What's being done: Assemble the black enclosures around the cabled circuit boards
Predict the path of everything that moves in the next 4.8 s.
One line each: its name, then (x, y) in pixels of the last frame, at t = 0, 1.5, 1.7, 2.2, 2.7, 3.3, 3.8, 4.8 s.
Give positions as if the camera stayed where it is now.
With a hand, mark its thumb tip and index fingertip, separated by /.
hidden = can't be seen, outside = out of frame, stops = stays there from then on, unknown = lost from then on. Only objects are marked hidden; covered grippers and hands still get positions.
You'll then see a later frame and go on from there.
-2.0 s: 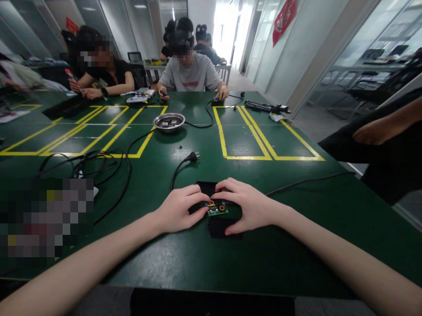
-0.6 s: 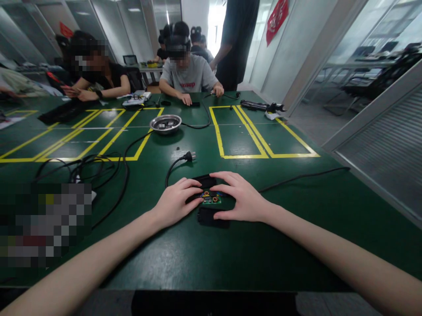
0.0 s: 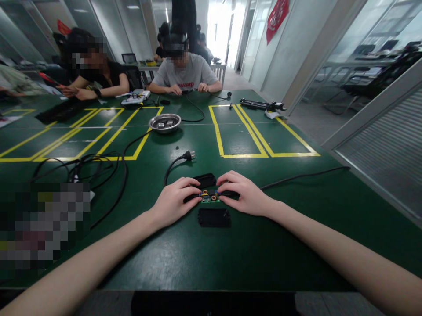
green circuit board with black power cable: (210, 197) (210, 195) (210, 195) (209, 192) (212, 210) (210, 200) stops
black enclosure bottom shell: (214, 218) (213, 211) (213, 211) (213, 213) (213, 213) (211, 205) stops
left hand: (199, 197)/(202, 196) (200, 196)/(202, 194) (199, 195)/(201, 194) (199, 193)/(201, 192) (193, 210)/(198, 211) (194, 202)/(192, 206) (196, 200)/(198, 203) (202, 198)/(201, 194)
right hand: (220, 197)/(218, 198) (218, 209)/(208, 186) (217, 209)/(209, 186) (224, 193)/(228, 193) (229, 208)/(234, 210) (223, 193)/(231, 201) (222, 192)/(227, 199) (224, 178)/(223, 181)

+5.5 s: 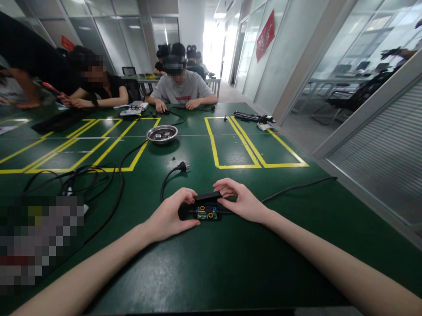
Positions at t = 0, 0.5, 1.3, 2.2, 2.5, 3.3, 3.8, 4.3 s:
black enclosure top cover: (207, 197) (207, 201) (207, 210) (208, 210) (208, 212) (208, 212) (208, 210) (206, 209)
left hand: (197, 221)/(195, 205) (197, 220)/(201, 197) (198, 222)/(199, 212) (202, 217)/(202, 207) (206, 220)/(205, 207) (208, 221)/(209, 207) (207, 219)/(207, 206) (207, 218)/(203, 209)
right hand: (218, 201)/(214, 191) (216, 209)/(217, 201) (220, 222)/(215, 210) (212, 215)/(209, 209) (208, 221)/(210, 211) (208, 222)/(210, 210) (218, 208)/(203, 203) (210, 218)/(208, 206)

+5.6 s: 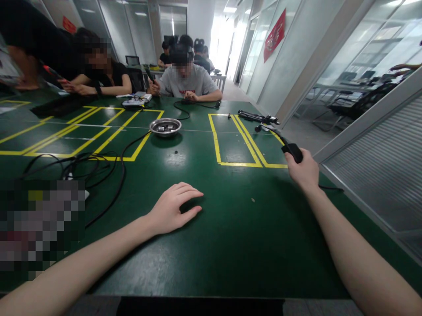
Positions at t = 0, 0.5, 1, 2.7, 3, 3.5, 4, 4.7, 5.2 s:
green circuit board with black power cable: hidden hidden hidden (278, 164) (247, 174) (211, 220) (208, 211) (207, 208) (205, 203)
black enclosure bottom shell: hidden hidden hidden (270, 166) (238, 178) (212, 245) (211, 230) (212, 229) (203, 222)
black enclosure top cover: hidden hidden hidden (281, 159) (248, 165) (203, 208) (202, 188) (201, 191) (201, 187)
left hand: (200, 207)/(204, 198) (199, 207)/(204, 201) (199, 207)/(204, 202) (200, 211)/(205, 211) (201, 211)/(206, 209) (206, 227)/(203, 216) (200, 211)/(201, 207) (198, 209)/(197, 207) (196, 206)/(199, 202)

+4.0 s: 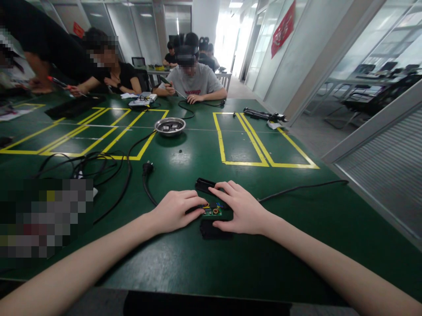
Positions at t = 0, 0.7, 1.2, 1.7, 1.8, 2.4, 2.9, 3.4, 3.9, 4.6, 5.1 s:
green circuit board with black power cable: (212, 210) (211, 206) (209, 201) (210, 201) (209, 201) (209, 199) (210, 205) (209, 208) (210, 206) stops
black enclosure bottom shell: (215, 229) (216, 228) (207, 221) (209, 217) (208, 218) (210, 214) (210, 214) (210, 214) (210, 210) stops
left hand: (204, 209)/(206, 206) (202, 208)/(201, 206) (200, 204)/(203, 200) (197, 205)/(200, 202) (198, 204)/(200, 202) (198, 200)/(199, 198) (194, 206)/(197, 206) (192, 210)/(192, 212) (193, 206)/(193, 210) (194, 204)/(191, 210) (195, 191)/(197, 188)
right hand: (213, 227)/(206, 191) (214, 231)/(203, 190) (205, 218)/(205, 189) (209, 213)/(206, 190) (212, 213)/(206, 190) (228, 203)/(228, 199) (231, 208)/(234, 209) (230, 213)/(228, 213) (222, 206)/(222, 209) (219, 202)/(226, 209) (221, 194)/(217, 186)

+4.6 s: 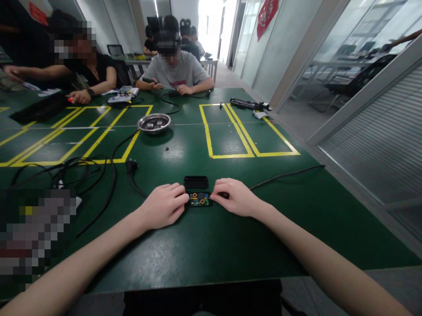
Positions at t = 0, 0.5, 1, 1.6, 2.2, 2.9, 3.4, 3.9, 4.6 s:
black enclosure top cover: (196, 183) (199, 185) (200, 187) (200, 190) (201, 198) (204, 202) (202, 204) (205, 201) (203, 196)
left hand: (185, 202)/(182, 208) (185, 188)/(187, 186) (189, 190)/(188, 189) (188, 193)/(189, 190) (190, 208)/(192, 197) (195, 208)/(196, 203) (201, 212)/(198, 201) (198, 205)/(199, 195) (190, 198)/(199, 187)
right hand: (209, 197)/(216, 202) (211, 188)/(207, 181) (210, 190)/(206, 184) (211, 194)/(207, 190) (212, 209)/(202, 196) (206, 207)/(198, 198) (201, 211)/(200, 200) (203, 208)/(199, 194) (205, 204)/(198, 190)

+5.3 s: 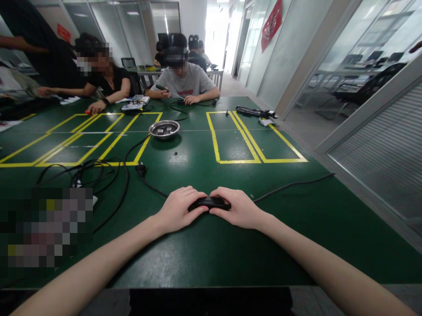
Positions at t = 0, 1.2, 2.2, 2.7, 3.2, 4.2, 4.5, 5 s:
green circuit board with black power cable: hidden hidden hidden (280, 159) (286, 158) (276, 161) (228, 191) (216, 212)
black enclosure bottom shell: (210, 205) (284, 157) (281, 159) (279, 164) (280, 159) (268, 163) (225, 200) (216, 224)
black enclosure top cover: (210, 201) (285, 152) (282, 155) (288, 154) (290, 154) (244, 176) (228, 183) (208, 201)
left hand: (206, 208)/(206, 200) (200, 204)/(208, 198) (200, 206)/(208, 200) (200, 207)/(208, 201) (200, 208)/(207, 203) (200, 208)/(206, 207) (201, 209)/(209, 196) (203, 211)/(201, 210)
right hand: (209, 213)/(209, 201) (278, 155)/(286, 152) (274, 157)/(280, 155) (292, 153)/(293, 153) (277, 159)/(283, 156) (267, 165)/(268, 163) (230, 196)/(224, 193) (219, 216)/(211, 207)

